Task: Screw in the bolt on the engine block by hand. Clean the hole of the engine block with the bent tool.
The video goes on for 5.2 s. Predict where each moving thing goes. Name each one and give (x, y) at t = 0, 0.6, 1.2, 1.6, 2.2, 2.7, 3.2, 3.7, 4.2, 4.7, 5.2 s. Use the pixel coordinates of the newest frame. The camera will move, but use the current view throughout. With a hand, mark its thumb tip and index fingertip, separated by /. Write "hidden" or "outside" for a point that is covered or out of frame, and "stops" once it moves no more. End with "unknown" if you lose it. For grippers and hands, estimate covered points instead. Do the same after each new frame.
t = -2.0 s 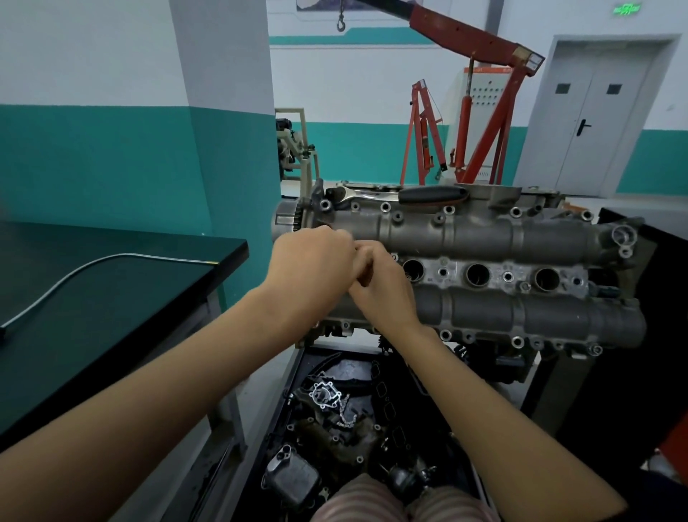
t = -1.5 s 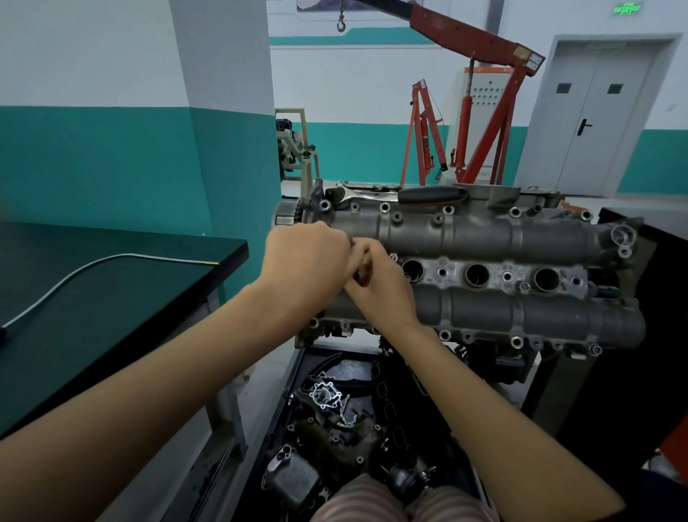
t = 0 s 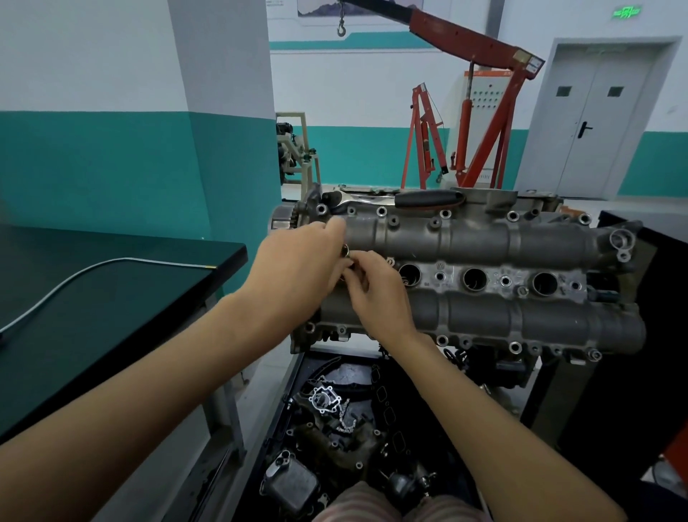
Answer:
chrome socket with extension bar: (346, 252) (349, 268) (351, 270) (333, 255) (295, 240) (342, 258) (392, 156) (380, 184) (379, 187) (392, 192) (392, 192)
left hand: (354, 246)/(330, 240) (360, 228)/(308, 257) (366, 234)/(325, 242) (335, 231)/(301, 262) (230, 186)/(226, 243) (297, 259)/(285, 262) (361, 151)/(355, 150) (339, 177)/(353, 182) (359, 185)/(355, 189) (328, 170)/(328, 185) (137, 213)/(139, 230)
right hand: (344, 268)/(340, 264) (332, 271)/(345, 248) (325, 278)/(349, 244) (372, 269)/(365, 243) (380, 249)/(363, 272) (420, 225)/(408, 245) (437, 154)/(438, 153) (413, 178)/(401, 171) (401, 181)/(407, 203) (410, 168)/(410, 187) (276, 154)/(274, 167)

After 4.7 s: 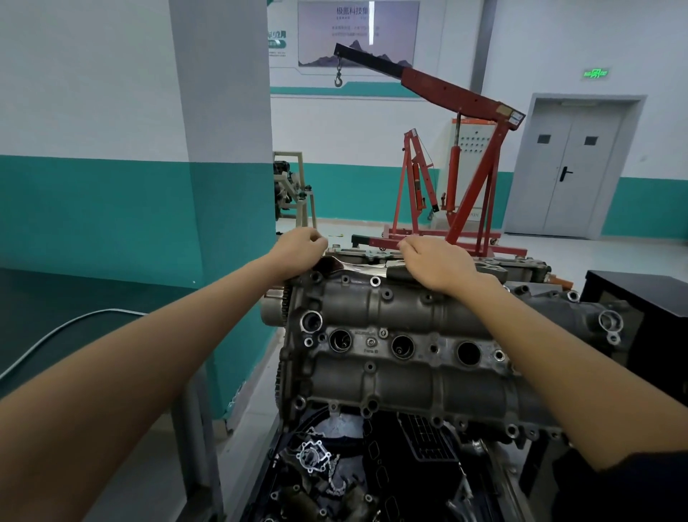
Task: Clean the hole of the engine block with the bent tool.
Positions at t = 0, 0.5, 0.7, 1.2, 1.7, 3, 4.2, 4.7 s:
bent flexible metal pickup tool with black handle: (69, 320) (69, 320) (69, 320) (6, 338) (146, 245) (475, 190) (385, 272) (396, 229)
left hand: (323, 236)/(322, 249) (129, 280)/(129, 295) outside outside (62, 349)/(92, 388) (395, 265)/(364, 293) (356, 293)/(353, 332) (349, 261)/(348, 305)
right hand: (403, 238)/(403, 254) (273, 230)/(270, 240) (141, 285)/(139, 287) (44, 403)/(46, 419) (134, 339)/(119, 326) (522, 192)/(511, 251) (346, 285)/(392, 303) (347, 235)/(408, 281)

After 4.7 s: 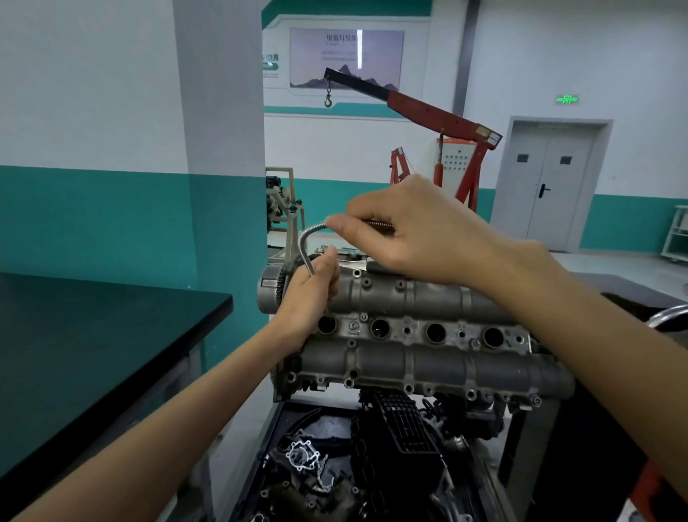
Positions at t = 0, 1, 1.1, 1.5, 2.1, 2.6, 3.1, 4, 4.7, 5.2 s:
bent flexible metal pickup tool with black handle: (371, 224) (326, 276) (327, 274) (353, 223) (321, 281) (319, 287) (349, 285) (326, 288) (327, 264) (324, 270)
left hand: (332, 249)/(331, 283) (320, 284)/(335, 290) (325, 284)/(334, 289) (329, 260)/(333, 292) (327, 289)/(336, 301) (328, 295)/(341, 302) (330, 297)/(340, 298) (324, 305)/(334, 302) (324, 289)/(331, 285) (326, 291)/(331, 287)
right hand: (328, 215)/(371, 248) (302, 278)/(318, 284) (311, 271)/(318, 279) (323, 216)/(324, 226) (312, 277)/(309, 273) (308, 285)/(304, 279) (341, 282)/(346, 295) (313, 276)/(333, 299) (317, 252)/(336, 275) (316, 254)/(331, 273)

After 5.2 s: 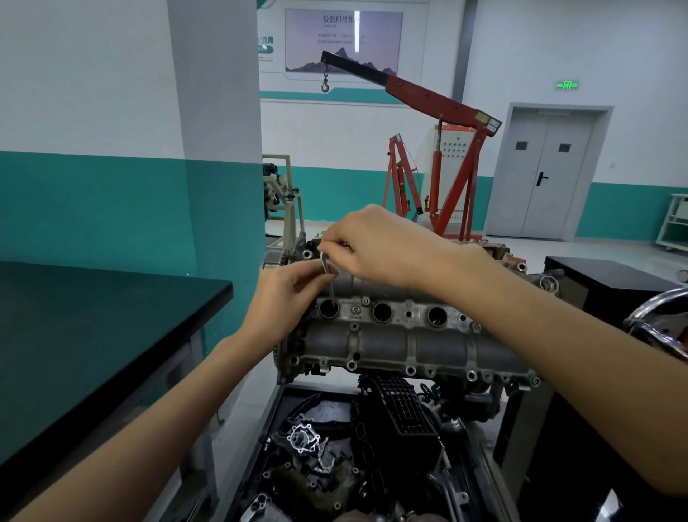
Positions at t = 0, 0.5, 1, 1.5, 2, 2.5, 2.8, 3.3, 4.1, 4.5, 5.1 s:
bent flexible metal pickup tool with black handle: (327, 254) (324, 267) (323, 286) (492, 295) (453, 304) (516, 306) (348, 232) (424, 136) (462, 125) (459, 149) (305, 159)
spark plug: hidden hidden hidden hidden hidden hidden hidden hidden (272, 221) (197, 252) (104, 292)
left hand: (329, 274)/(335, 270) (324, 285)/(329, 275) (327, 301)/(332, 292) (329, 308)/(332, 303) (329, 329)/(331, 320) (318, 311)/(321, 294) (321, 297)/(324, 279) (334, 291)/(329, 287) (283, 222)/(292, 232) (277, 219)/(289, 242) (111, 304)/(108, 308)
right hand: (321, 235)/(335, 255) (318, 252)/(329, 271) (318, 272)/(318, 284) (316, 290)/(309, 293) (314, 326)/(317, 314) (326, 273)/(323, 272) (335, 218)/(332, 224) (382, 128)/(372, 146) (466, 109)/(451, 133) (462, 137)/(446, 160) (304, 150)/(288, 164)

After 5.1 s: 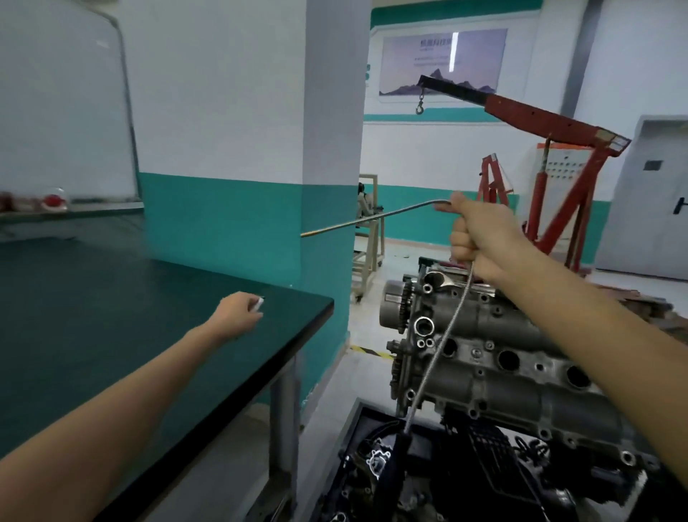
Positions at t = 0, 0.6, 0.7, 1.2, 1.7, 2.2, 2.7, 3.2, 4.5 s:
bent flexible metal pickup tool with black handle: (451, 202) (368, 241) (368, 244) (367, 259) (291, 215) (275, 216) (232, 255) (243, 298) (212, 293)
spark plug: (257, 306) (249, 328) (248, 331) (240, 339) stops
left hand: (255, 315)/(254, 318) (252, 325)/(247, 333) (253, 328)/(244, 333) (316, 298)/(316, 330) (243, 270)/(232, 291) (234, 277)/(231, 301) (212, 305)/(219, 318) (198, 339)/(199, 342) (199, 326)/(190, 316)
right hand: (450, 194)/(433, 206) (366, 236)/(353, 243) (367, 240)/(353, 246) (371, 246)/(357, 247) (321, 245)/(319, 246) (212, 351)/(211, 351) (176, 367)/(185, 372) (172, 368)/(183, 370) (209, 372)/(201, 368)

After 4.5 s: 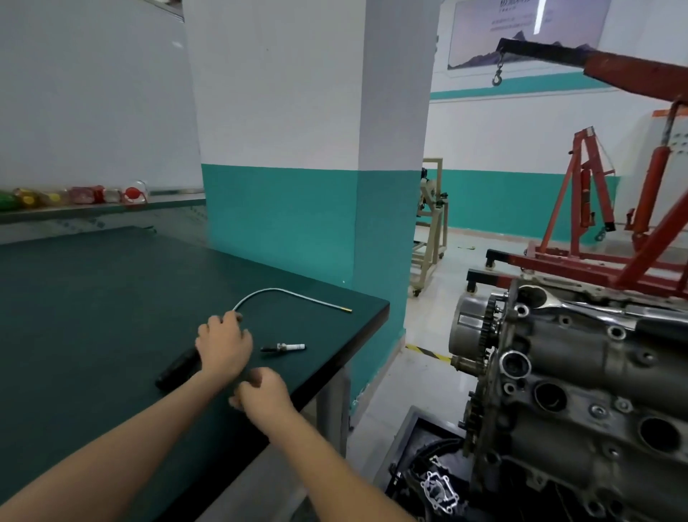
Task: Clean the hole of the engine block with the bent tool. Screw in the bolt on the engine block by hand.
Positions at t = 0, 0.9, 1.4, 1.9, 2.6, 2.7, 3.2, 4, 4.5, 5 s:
chrome socket with extension bar: (634, 310) (679, 306) (648, 309) outside outside outside outside outside outside outside
left hand: (239, 331)/(231, 318) (614, 309)/(620, 290) (605, 309)/(613, 308) (614, 300)/(599, 286) (675, 259)/outside outside outside outside outside outside
right hand: (244, 387)/(236, 382) outside (653, 294)/(673, 329) outside (674, 439)/(669, 411) (653, 431)/(651, 407) (680, 432)/outside (669, 447)/(664, 427) (660, 440)/outside (647, 445)/(668, 413)

